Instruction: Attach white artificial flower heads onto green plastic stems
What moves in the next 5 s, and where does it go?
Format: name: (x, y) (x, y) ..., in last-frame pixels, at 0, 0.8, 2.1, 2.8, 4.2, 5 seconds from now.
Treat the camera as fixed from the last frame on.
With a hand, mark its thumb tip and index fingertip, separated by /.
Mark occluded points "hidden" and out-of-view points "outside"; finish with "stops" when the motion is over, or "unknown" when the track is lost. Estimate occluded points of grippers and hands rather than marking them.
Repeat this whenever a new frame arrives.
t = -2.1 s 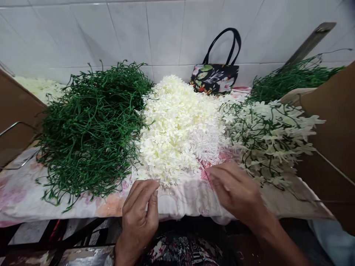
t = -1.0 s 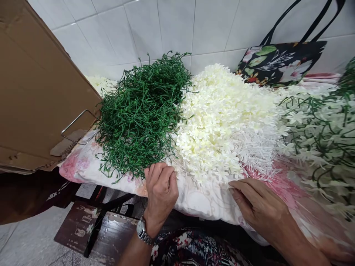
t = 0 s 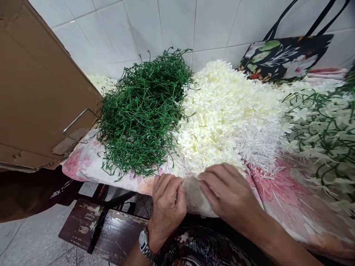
left hand: (178, 183)/(185, 185) (145, 159)/(150, 159) (221, 187)/(228, 189) (225, 188)/(233, 195) (210, 182)/(217, 189) (228, 184)/(233, 194)
right hand: (202, 179)/(201, 183) (188, 168)/(188, 179) (251, 195)/(247, 204) (247, 187)/(241, 193) (237, 185)/(231, 191) (245, 192)/(246, 194)

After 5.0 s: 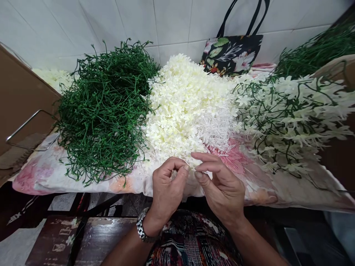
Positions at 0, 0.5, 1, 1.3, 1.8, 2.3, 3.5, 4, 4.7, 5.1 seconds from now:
white artificial flower head: (191, 168) (193, 172) (192, 175) (191, 178) (190, 180) (204, 173) (221, 181) (213, 189) (211, 192) (213, 193)
green plastic stem: hidden hidden hidden hidden hidden hidden (184, 191) (205, 191) (199, 195) (201, 192)
left hand: (186, 167)/(190, 174) (191, 169)/(193, 176) (191, 172)/(193, 177) (195, 177)/(190, 179) (186, 182)/(190, 175) (123, 165)/(125, 161) (185, 189)/(194, 192) (195, 204)/(220, 210) (198, 197)/(208, 187) (199, 189)/(201, 195)
right hand: (198, 171)/(197, 171) (199, 170)/(198, 172) (198, 175)/(195, 175) (195, 176)/(194, 180) (194, 180)/(191, 182) (208, 174)/(208, 176) (223, 178)/(221, 180) (215, 186)/(216, 192) (214, 191)/(215, 197) (215, 192)/(214, 195)

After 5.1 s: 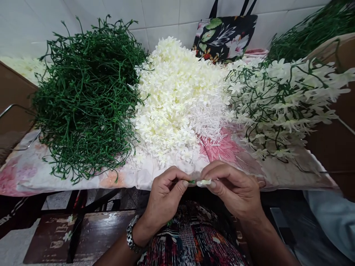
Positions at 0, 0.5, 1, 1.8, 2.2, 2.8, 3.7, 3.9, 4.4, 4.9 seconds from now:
white artificial flower head: (204, 183) (199, 186) (195, 181) (193, 173) (193, 173) (193, 174) (194, 172) (194, 173) stops
green plastic stem: (191, 183) (191, 184) (191, 183) (190, 176) (190, 176) (190, 176) (190, 174) (191, 175) stops
right hand: (205, 182)/(204, 185) (204, 184)/(201, 191) (200, 181)/(198, 188) (196, 172)/(196, 178) (196, 173)/(196, 179) (195, 172)/(195, 178) (196, 172)/(197, 176) (197, 171)/(196, 176) (197, 172)/(196, 179) (196, 173)/(195, 180)

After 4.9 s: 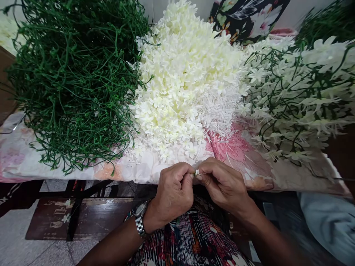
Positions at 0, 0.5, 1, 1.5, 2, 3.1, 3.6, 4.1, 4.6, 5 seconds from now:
white artificial flower head: (197, 173) (196, 172) (196, 175) (196, 177) (196, 176) (193, 185) (188, 176) (191, 173) (194, 172) (195, 170)
green plastic stem: (194, 176) (192, 174) (189, 175) (191, 177) hidden (159, 219) (159, 213) (159, 211) (172, 205) (186, 170)
left hand: (188, 173)/(195, 183) (190, 172)/(193, 180) (190, 175)/(191, 181) (188, 175)/(193, 182) (188, 173)/(195, 183) (200, 182)/(190, 184) (194, 177)/(188, 181) (195, 176)/(190, 179) (191, 175)/(192, 181) (186, 173)/(193, 181)
right hand: (201, 172)/(200, 180) (200, 172)/(198, 174) (205, 175)/(200, 180) (203, 175)/(200, 182) (202, 174)/(198, 179) (202, 182)/(196, 186) (198, 175)/(192, 183) (199, 171)/(196, 179) (202, 171)/(197, 176) (200, 167)/(198, 175)

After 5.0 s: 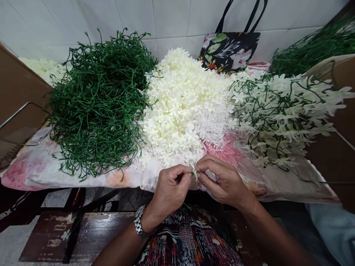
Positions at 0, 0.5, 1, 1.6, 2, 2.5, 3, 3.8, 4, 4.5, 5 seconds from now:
white artificial flower head: (195, 173) (178, 181) (157, 192) (165, 174) (170, 165) (176, 152) (170, 161) (168, 171) (166, 169) (165, 172) (183, 184)
green plastic stem: (187, 174) (177, 180) (180, 187) (181, 180) (193, 164) (183, 154) (180, 163) (180, 172) (177, 170) (177, 172) (189, 176)
white artificial flower head: hidden hidden hidden hidden hidden hidden (193, 165) (189, 173) (190, 169) (198, 169) (195, 171)
left hand: (187, 176)/(194, 183) (176, 155)/(176, 160) (183, 185)/(183, 181) (178, 175)/(184, 177) (183, 164)/(195, 164) (190, 155)/(186, 155) (194, 163)/(184, 167) (190, 172)/(188, 172) (187, 169)/(182, 170) (186, 170)/(191, 174) (194, 178)/(190, 198)
right hand: (199, 171)/(197, 176) (208, 170)/(204, 160) (196, 184)/(185, 188) (195, 177)/(188, 175) (207, 159)/(200, 165) (213, 158)/(207, 160) (204, 164)/(204, 168) (195, 174)/(192, 175) (188, 182)/(192, 156) (202, 169)/(203, 175) (200, 170)/(201, 178)

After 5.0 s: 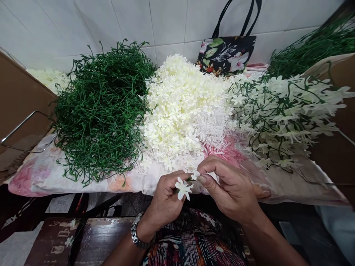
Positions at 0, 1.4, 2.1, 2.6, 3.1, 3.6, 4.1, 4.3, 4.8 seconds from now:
white artificial flower head: (184, 188) (174, 181) (177, 180) (177, 178) (177, 177) (175, 176) (174, 175) (175, 176) (188, 177)
green plastic stem: (189, 180) (182, 178) (183, 178) (182, 177) (182, 176) (182, 175) (183, 175) stops
white artificial flower head: (195, 175) (188, 173) (186, 173) (183, 172) (184, 172) (186, 171) (181, 172) (181, 173) (191, 170)
left hand: (194, 182)/(191, 203) (186, 176)/(186, 188) (184, 178)/(180, 190) (183, 180)/(178, 189) (183, 180)/(179, 188) (184, 177)/(180, 188) (182, 177)/(177, 188) (182, 178)/(176, 189) (183, 180)/(190, 180)
right hand: (200, 174)/(202, 182) (194, 173)/(193, 181) (190, 171)/(189, 178) (188, 170)/(186, 177) (188, 171)/(187, 178) (190, 171)/(189, 176) (188, 170)/(185, 177) (186, 170)/(185, 177) (194, 168)/(194, 175)

